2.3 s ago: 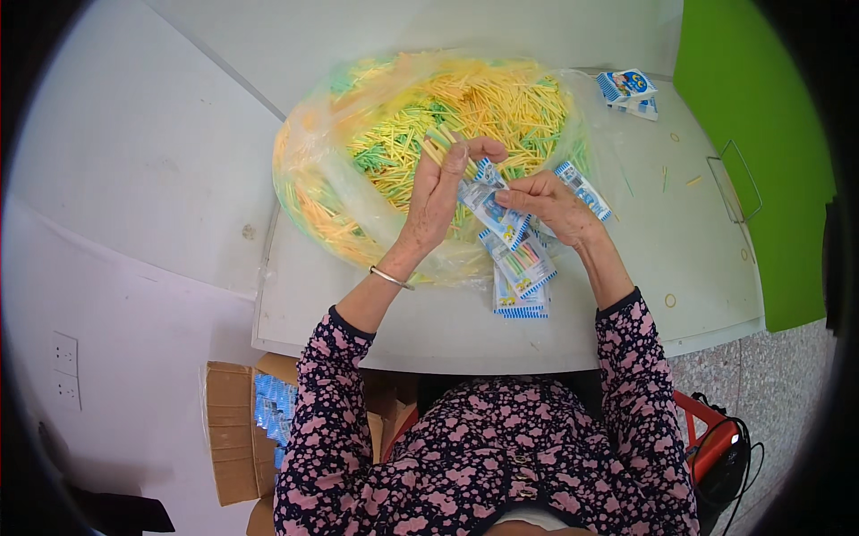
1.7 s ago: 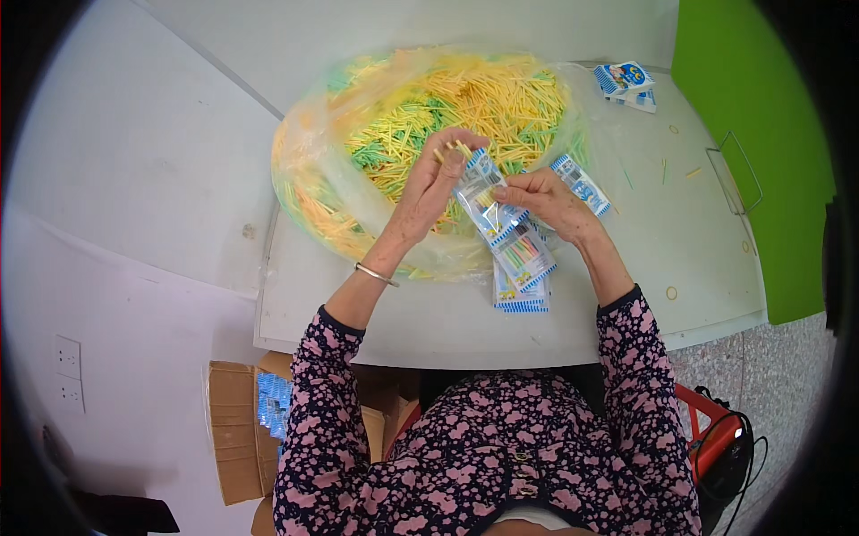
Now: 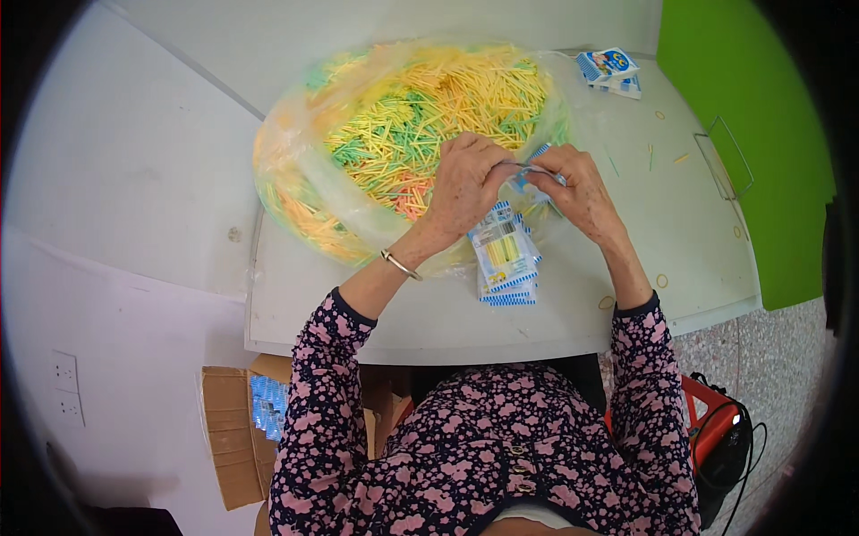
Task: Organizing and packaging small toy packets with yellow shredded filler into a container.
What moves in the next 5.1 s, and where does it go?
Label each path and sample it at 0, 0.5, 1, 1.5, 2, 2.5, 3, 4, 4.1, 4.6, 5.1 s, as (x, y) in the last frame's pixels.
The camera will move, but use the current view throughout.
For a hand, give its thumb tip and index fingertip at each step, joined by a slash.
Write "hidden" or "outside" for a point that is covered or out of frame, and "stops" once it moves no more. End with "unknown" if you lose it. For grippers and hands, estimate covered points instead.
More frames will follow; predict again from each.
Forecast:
blue and white toy packet: (532, 172) (533, 167) (542, 159) (541, 155) (502, 155) (493, 173) (490, 183) (488, 184) (487, 186) (494, 186) (481, 164)
bunch of green and yellow sticks: hidden hidden hidden hidden (419, 115) (422, 112) (413, 110) (441, 121) (448, 126) (453, 127) (466, 152)
left hand: (509, 170)/(508, 165) (463, 141)/(463, 126) (420, 121)/(436, 108) (417, 111)/(420, 104) (419, 101)/(424, 104) (417, 89)/(425, 94) (411, 88)/(421, 97) (453, 116)/(474, 128) (454, 114)/(474, 127) (460, 115)/(475, 133) (455, 135)/(462, 127)
right hand: (535, 180)/(538, 170) (544, 173)/(545, 180) (554, 165)/(554, 175) (552, 159)/(556, 175) (512, 160)/(507, 169) (501, 173)/(500, 185) (498, 185)/(499, 197) (497, 185)/(489, 191) (498, 190)/(488, 192) (504, 189)/(494, 194) (493, 168)/(491, 176)

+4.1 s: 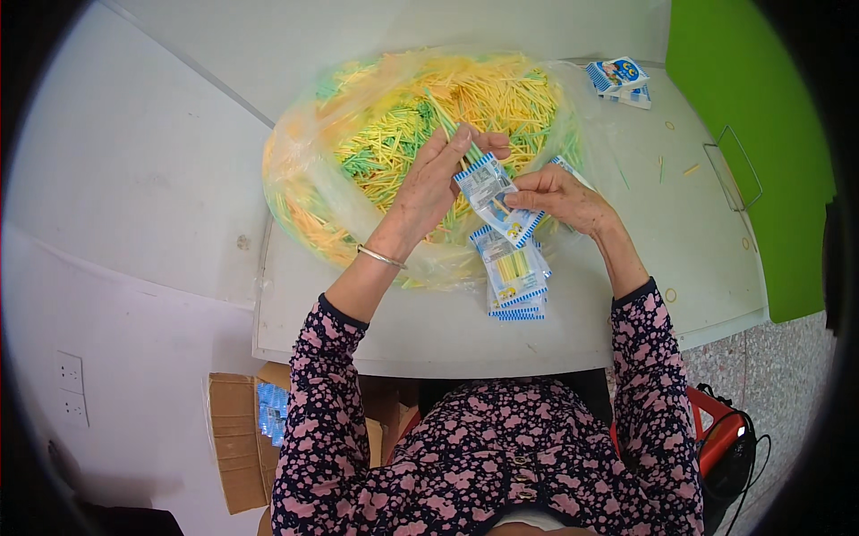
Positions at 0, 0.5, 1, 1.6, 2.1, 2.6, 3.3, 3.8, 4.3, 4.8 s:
blue and white toy packet: (498, 200) (505, 200) (492, 178) (491, 189) (509, 207) (551, 187) (529, 200) (518, 219) (522, 226) (499, 257)
bunch of green and yellow sticks: (459, 139) (464, 141) (477, 166) (495, 204) (516, 220) (554, 197) (534, 210) (523, 229) (530, 232) (499, 260)
left hand: (465, 128)/(485, 141) (471, 128)/(485, 146) (466, 148)/(472, 140) (486, 174)/(482, 141) (510, 196)/(504, 155) (435, 157)/(433, 135) (432, 187)/(427, 180) (478, 142)/(473, 115) (518, 203)/(518, 188) (488, 238)/(482, 211)
right hand: (508, 204)/(499, 205) (514, 203)/(504, 208) (503, 181)/(502, 189) (494, 203)/(495, 208) (511, 229)/(531, 221) (544, 211)/(538, 207) (522, 223)/(516, 212) (515, 241)/(513, 234) (515, 243)/(519, 243) (568, 189)/(584, 174)

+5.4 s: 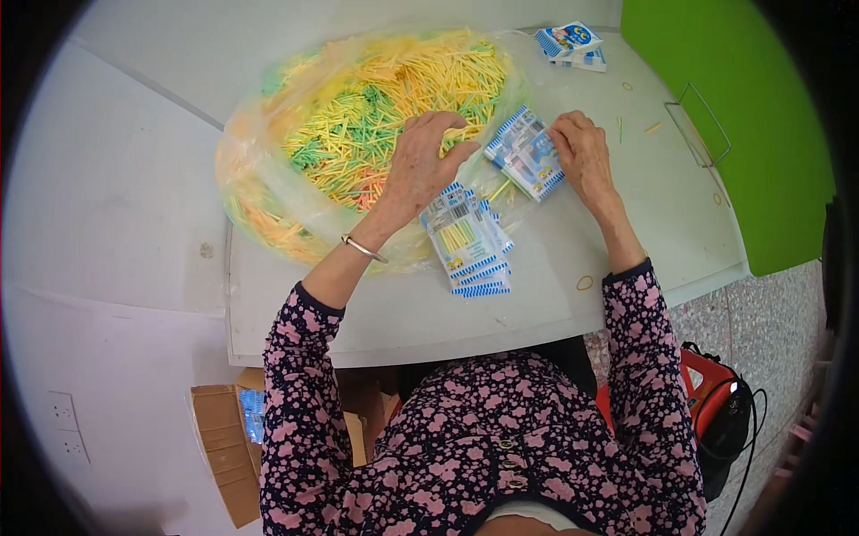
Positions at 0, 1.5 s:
blue and white toy packet: (529, 153) (475, 129)
left hand: (474, 151)/(462, 125) (339, 186)/(334, 172)
right hand: (553, 134)/(556, 132) (520, 131)/(525, 145)

